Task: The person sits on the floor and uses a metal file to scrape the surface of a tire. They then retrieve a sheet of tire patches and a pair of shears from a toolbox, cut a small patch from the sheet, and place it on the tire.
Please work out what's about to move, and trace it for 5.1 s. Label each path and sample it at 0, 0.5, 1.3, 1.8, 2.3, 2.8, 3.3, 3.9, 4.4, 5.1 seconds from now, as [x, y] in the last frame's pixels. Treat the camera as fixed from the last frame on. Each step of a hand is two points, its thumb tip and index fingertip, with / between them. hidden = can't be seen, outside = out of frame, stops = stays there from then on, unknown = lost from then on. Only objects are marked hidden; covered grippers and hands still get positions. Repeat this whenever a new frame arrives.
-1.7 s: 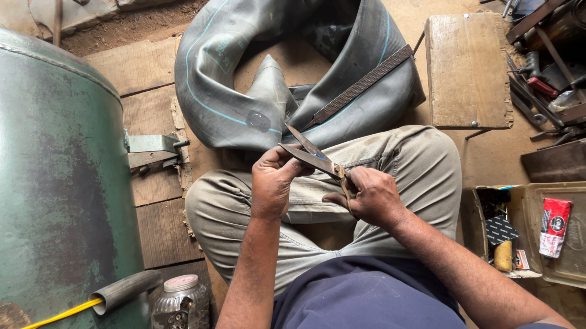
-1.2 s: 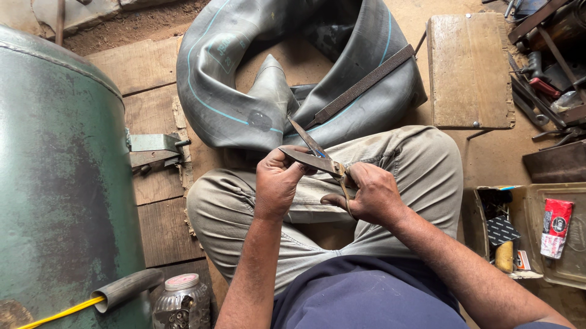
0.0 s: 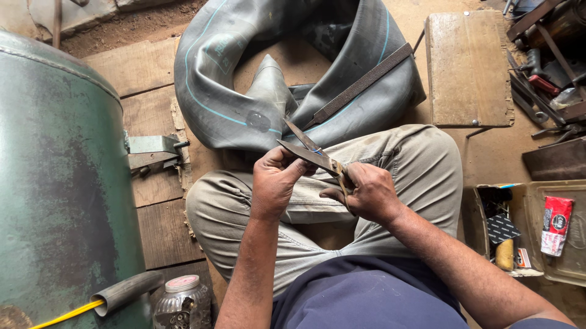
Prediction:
large metal shears with brass handles: [330, 165] [338, 155] [359, 144] [351, 149] [343, 147] [351, 141] [351, 150] [325, 172] [334, 167] [348, 162]
small black tire patch: [306, 162] [309, 153] [295, 145] [288, 139] [287, 143] [285, 143] [286, 152] [298, 162] [280, 162] [294, 159]
left hand: [307, 157]/[308, 154] [306, 153]/[306, 145] [286, 144]/[288, 133] [290, 148]/[283, 132] [296, 144]/[293, 135] [283, 141]/[284, 139] [289, 148]/[289, 146] [296, 158]/[297, 159] [280, 164]/[282, 160] [294, 158]/[293, 153]
right hand: [321, 198]/[351, 184] [327, 180]/[346, 179] [344, 174]/[352, 169] [338, 182]/[346, 178] [333, 187]/[347, 177] [350, 169]/[343, 174] [342, 181]/[349, 177] [321, 211]/[346, 185] [368, 180]/[339, 208] [352, 191]/[344, 185]

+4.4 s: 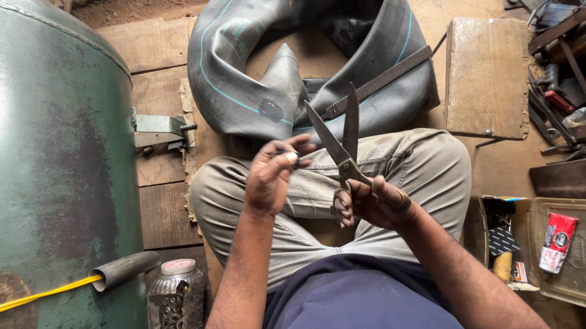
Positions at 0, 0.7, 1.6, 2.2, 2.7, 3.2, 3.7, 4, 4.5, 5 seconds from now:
large metal shears with brass handles: [346, 164] [359, 161] [349, 165] [362, 158] [341, 167] [339, 165] [338, 163] [355, 155] [338, 162] [336, 164]
small black tire patch: [291, 154] [305, 152] [299, 134] [304, 143] [312, 148] [313, 148] [313, 150] [314, 147] [313, 148] [313, 162]
left hand: [291, 156]/[294, 152] [305, 151]/[304, 146] [293, 132]/[295, 129] [305, 144]/[306, 139] [319, 148]/[318, 147] [321, 153]/[325, 140] [322, 150]/[326, 139] [315, 145]/[316, 141] [308, 145]/[310, 135] [312, 150]/[318, 148]
right hand: [381, 180]/[347, 206] [360, 190]/[352, 184] [351, 192]/[354, 195] [347, 193]/[360, 178] [335, 208]/[360, 183] [334, 206]/[357, 183] [335, 202]/[361, 187] [342, 194]/[362, 189] [329, 204]/[353, 183] [328, 202]/[357, 183]

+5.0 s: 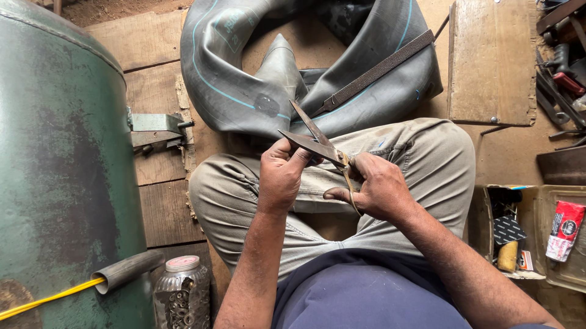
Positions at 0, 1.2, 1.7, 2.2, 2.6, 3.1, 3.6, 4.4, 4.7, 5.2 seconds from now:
large metal shears with brass handles: [335, 157] [355, 145] [336, 160] [337, 150] [342, 143] [339, 149] [330, 160] [322, 148] [331, 152] [343, 140]
small black tire patch: [311, 156] [300, 141] [296, 136] [294, 129] [291, 117] [292, 125] [295, 134] [296, 131] [296, 131] [296, 121]
left hand: [310, 144]/[315, 142] [296, 134]/[299, 130] [296, 131]/[289, 129] [300, 127]/[289, 116] [304, 115]/[302, 115] [305, 122]/[306, 121] [307, 129]/[305, 130] [308, 127]/[306, 131] [308, 128]/[306, 131] [301, 120]/[300, 110]
right hand: [328, 197]/[358, 176] [346, 172]/[349, 178] [336, 186]/[335, 195] [338, 175]/[337, 181] [338, 166]/[341, 166] [337, 176]/[342, 174] [332, 190]/[346, 186] [326, 188]/[343, 183] [331, 181]/[344, 181] [343, 162]/[343, 170]

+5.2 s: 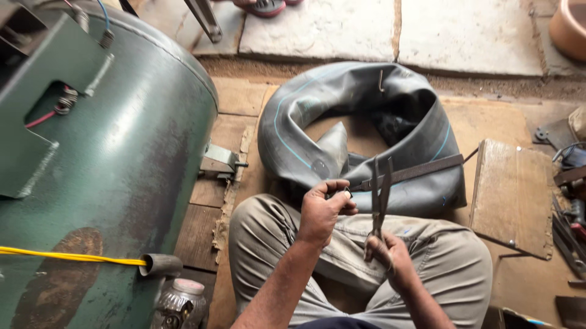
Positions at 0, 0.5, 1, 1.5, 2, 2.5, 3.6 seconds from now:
large metal shears with brass handles: [378, 219] [368, 226] [361, 222] [359, 224] [368, 224] [513, 207] [501, 207]
small black tire patch: [342, 192] [350, 200] [347, 206] [346, 208] [347, 211] [345, 221] [352, 173]
left hand: [347, 192]/[348, 184] [348, 196]/[347, 192] [350, 201]/[347, 197] [351, 202]/[347, 200] [349, 202]/[346, 199] [346, 215]/[345, 205] [306, 183]/[303, 185]
right hand: [370, 240]/[367, 248] [356, 253]/[361, 258] [350, 254]/[355, 257] [348, 255]/[359, 260] [357, 247]/[361, 256] [496, 223]/[512, 237] [361, 181]/[355, 182]

